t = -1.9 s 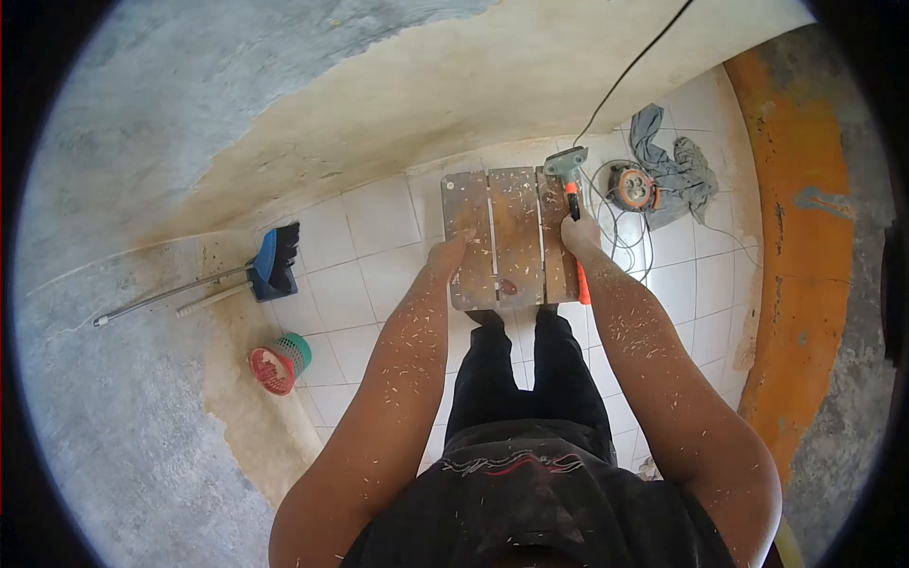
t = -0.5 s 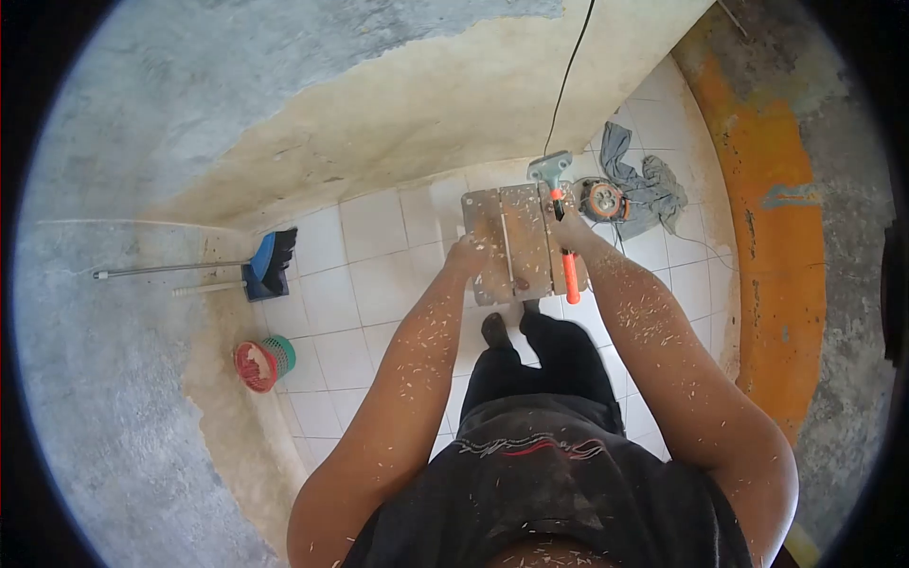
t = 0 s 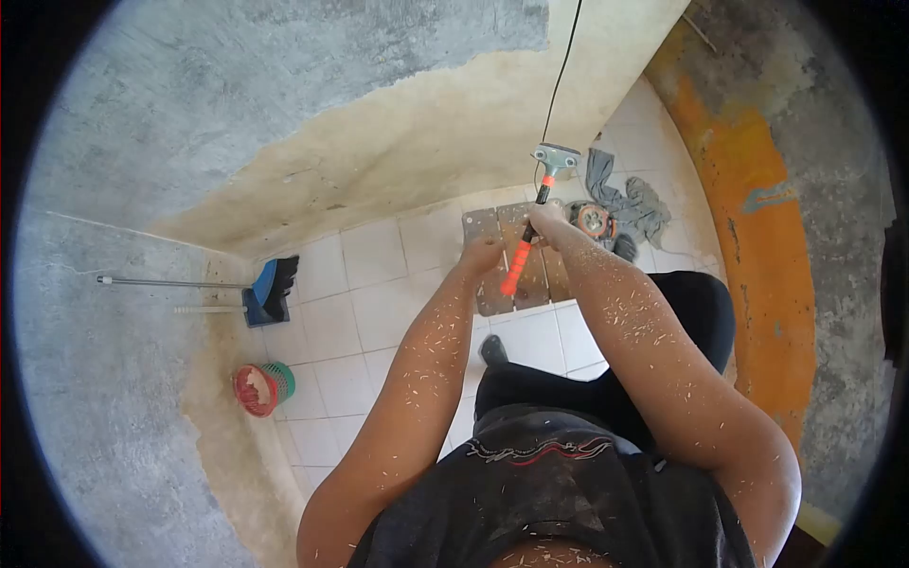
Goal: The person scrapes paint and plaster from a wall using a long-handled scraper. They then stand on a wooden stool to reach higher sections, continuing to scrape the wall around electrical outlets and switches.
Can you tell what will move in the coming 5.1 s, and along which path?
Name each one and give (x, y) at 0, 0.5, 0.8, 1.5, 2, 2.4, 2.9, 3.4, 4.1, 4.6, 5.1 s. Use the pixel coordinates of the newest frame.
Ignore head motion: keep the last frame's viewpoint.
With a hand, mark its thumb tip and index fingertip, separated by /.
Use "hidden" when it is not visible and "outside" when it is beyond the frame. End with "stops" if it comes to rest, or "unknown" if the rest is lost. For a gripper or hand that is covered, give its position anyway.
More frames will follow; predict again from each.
long-handled scraper with orange and black grip: (535, 216) (510, 128) (499, 101) outside outside outside outside outside outside outside outside
left hand: (506, 242)/(501, 251) (493, 176)/(501, 200) (479, 145)/(488, 170) outside/(518, 14) outside outside (557, 1)/outside (563, 67)/(539, 64) outside (573, 11)/(541, 13) outside
right hand: (529, 207)/(528, 220) (499, 128)/(498, 137) (485, 97)/(489, 107) outside unknown

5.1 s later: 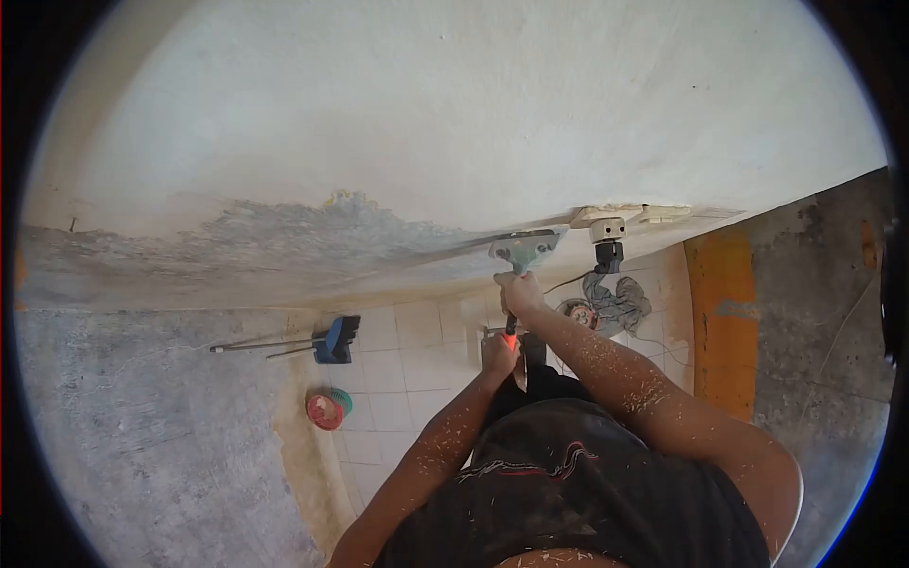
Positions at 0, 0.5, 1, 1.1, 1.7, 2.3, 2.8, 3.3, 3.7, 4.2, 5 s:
left hand: (522, 346)/(509, 337) (525, 357)/(514, 353) (528, 344)/(514, 338) (523, 343)/(510, 337) (525, 342)/(513, 341) (533, 354)/(518, 349) (524, 344)/(512, 340) (533, 359)/(519, 355) (527, 348)/(519, 350) (523, 346)/(513, 344) (522, 345)/(508, 345)
right hand: (498, 276)/(504, 288) (505, 289)/(512, 298) (501, 284)/(504, 292) (503, 273)/(502, 284) (502, 275)/(509, 290) (506, 292)/(518, 301) (497, 281)/(509, 292) (506, 289)/(514, 301) (503, 281)/(513, 292) (502, 277)/(514, 288) (506, 282)/(524, 288)

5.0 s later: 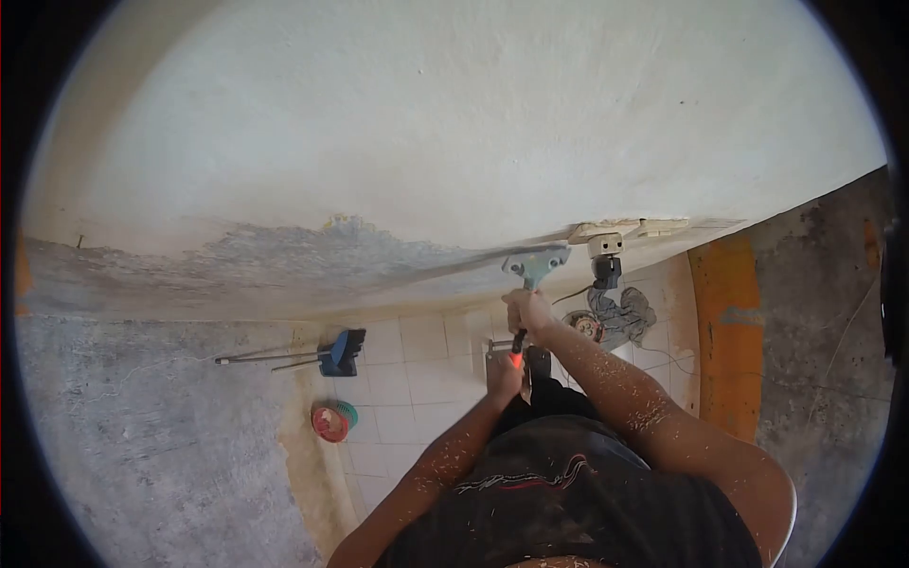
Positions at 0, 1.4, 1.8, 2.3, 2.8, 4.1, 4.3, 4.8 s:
left hand: (524, 359)/(511, 359) (528, 365)/(526, 376) (552, 360)/(551, 361) (555, 350)/(549, 357) (555, 343)/(547, 354) (542, 337)/(535, 351) (540, 352)/(536, 361) (543, 340)/(537, 357)
right hand: (506, 298)/(524, 304) (508, 307)/(515, 320) (516, 293)/(519, 304) (512, 300)/(516, 296) (519, 284)/(521, 288) (511, 286)/(522, 299) stops

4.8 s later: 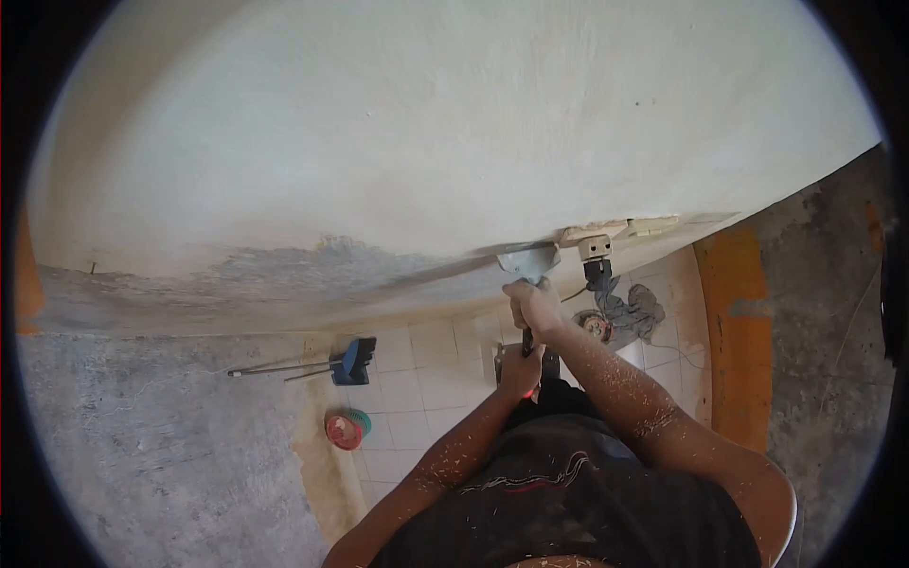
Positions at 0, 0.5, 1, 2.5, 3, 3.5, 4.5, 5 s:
long-handled scraper with orange and black grip: (531, 301) (532, 305) (530, 301) (535, 315) (532, 300) (533, 310) (537, 304) (527, 326)
left hand: (542, 342)/(538, 360) (544, 350)/(539, 364) (535, 348)/(532, 367) (549, 364)/(548, 362) (546, 346)/(541, 359) (552, 354)/(546, 365) (554, 350)/(549, 363) (539, 368)/(534, 383)
right hand: (510, 289)/(516, 301) (511, 287)/(521, 298) (508, 285)/(518, 297) (514, 291)/(514, 302) (510, 285)/(520, 298) (510, 289)/(515, 300) (514, 285)/(520, 299) (506, 313)/(515, 325)

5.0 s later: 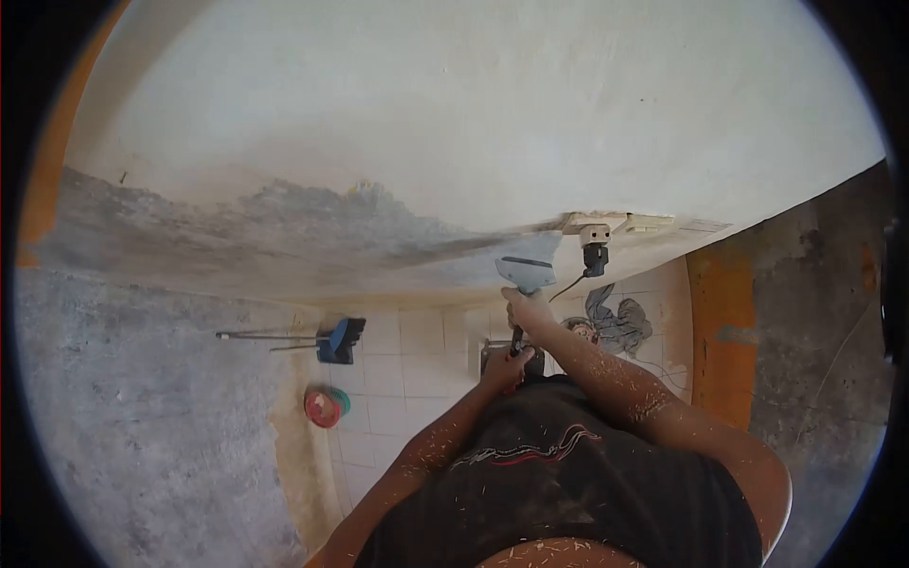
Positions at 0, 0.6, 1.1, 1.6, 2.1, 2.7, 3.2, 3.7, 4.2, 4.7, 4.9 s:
long-handled scraper with orange and black grip: (523, 308) (513, 299) (516, 287) (522, 296) (519, 287) (518, 287) (517, 297) (508, 283) (506, 285) (516, 293) (518, 286)
left hand: (529, 352)/(523, 366) (527, 340)/(522, 350) (532, 334)/(528, 351) (543, 345)/(531, 352) (536, 334)/(530, 344) (539, 339)/(535, 346) (536, 342)/(532, 356) (532, 326)/(530, 339) (529, 342)/(528, 346) (533, 346)/(532, 354) (534, 336)/(531, 347)
right hand: (505, 292)/(512, 304) (489, 279)/(503, 286) (492, 273)/(503, 279) (499, 276)/(507, 283) (496, 271)/(505, 279) (492, 275)/(505, 280) (494, 280)/(502, 287) (482, 265)/(494, 273) (481, 271)/(493, 276) (495, 277)/(505, 284) (498, 268)/(510, 277)

